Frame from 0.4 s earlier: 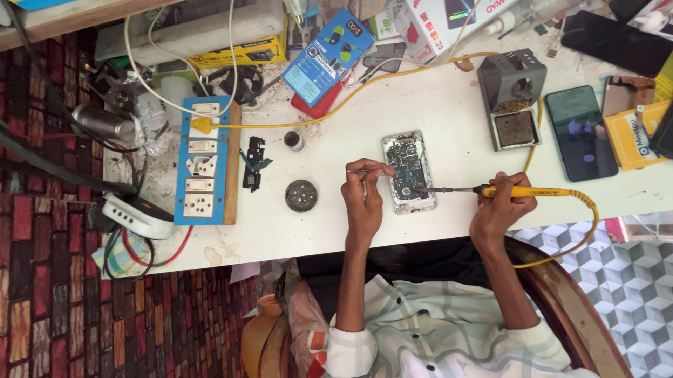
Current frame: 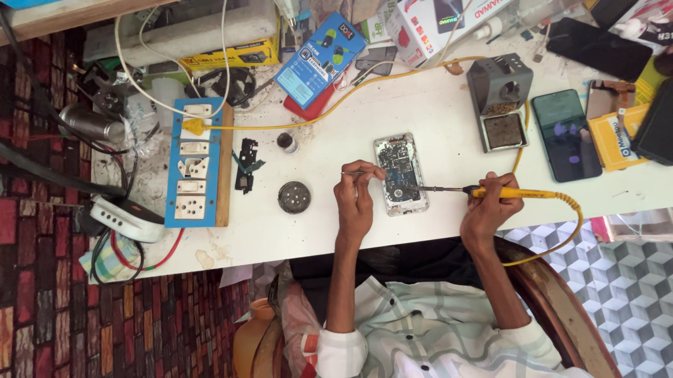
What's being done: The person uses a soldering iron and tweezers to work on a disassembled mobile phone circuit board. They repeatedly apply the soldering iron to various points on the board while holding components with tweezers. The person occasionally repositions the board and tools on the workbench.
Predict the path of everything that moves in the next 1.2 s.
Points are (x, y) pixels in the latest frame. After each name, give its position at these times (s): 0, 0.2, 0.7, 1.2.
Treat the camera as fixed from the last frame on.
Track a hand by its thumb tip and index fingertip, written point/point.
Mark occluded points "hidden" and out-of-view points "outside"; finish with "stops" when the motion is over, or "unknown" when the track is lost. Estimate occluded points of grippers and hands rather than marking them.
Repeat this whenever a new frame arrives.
yellow soldering iron: (492, 192) (493, 194) (485, 198) (481, 182)
left hand: (366, 170)/(370, 167) (366, 170)/(370, 169) (366, 166)/(371, 166) (475, 231)/(483, 179)
right hand: (492, 176)/(491, 190) (492, 176)/(489, 191) (474, 177)/(476, 194) (450, 199)/(446, 194)

